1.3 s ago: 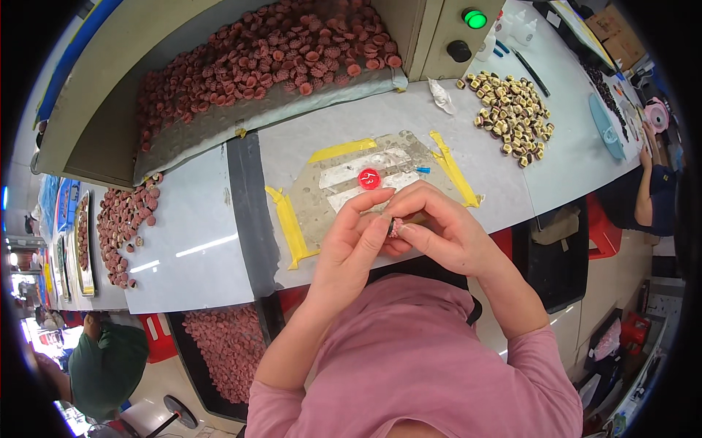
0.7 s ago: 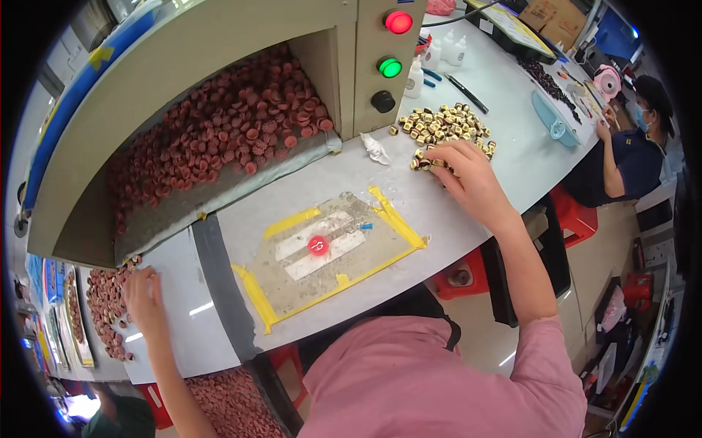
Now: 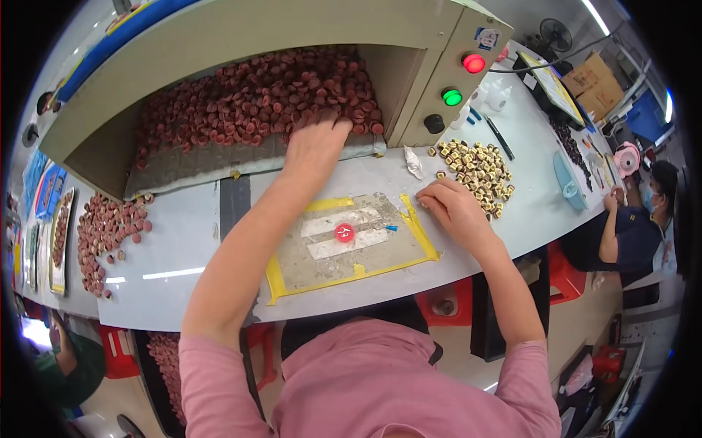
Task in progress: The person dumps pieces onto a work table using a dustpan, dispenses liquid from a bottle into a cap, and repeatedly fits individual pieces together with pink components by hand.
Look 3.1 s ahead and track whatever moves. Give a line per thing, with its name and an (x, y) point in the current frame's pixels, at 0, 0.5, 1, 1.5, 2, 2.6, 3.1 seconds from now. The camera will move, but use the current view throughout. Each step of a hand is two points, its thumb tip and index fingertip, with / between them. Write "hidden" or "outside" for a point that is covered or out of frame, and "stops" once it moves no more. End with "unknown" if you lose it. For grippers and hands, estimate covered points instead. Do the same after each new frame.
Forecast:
small pink cap: hidden hidden (313, 246) (307, 242) (317, 247) (329, 259) (339, 264)
small cream-and-brown piece: (437, 194) (420, 201) (338, 233) (337, 236) (342, 232) (336, 258) (344, 264)
left hand: (338, 140)/(342, 129) (308, 247)/(312, 230) (298, 250)/(313, 232) (302, 251)/(309, 228) (310, 253)/(318, 236) (329, 270)/(326, 248) (329, 259)/(327, 227)
right hand: (430, 203)/(429, 200) (429, 205)/(426, 197) (349, 236)/(347, 225) (348, 240)/(345, 227) (350, 238)/(346, 228) (339, 267)/(338, 253) (343, 275)/(338, 255)

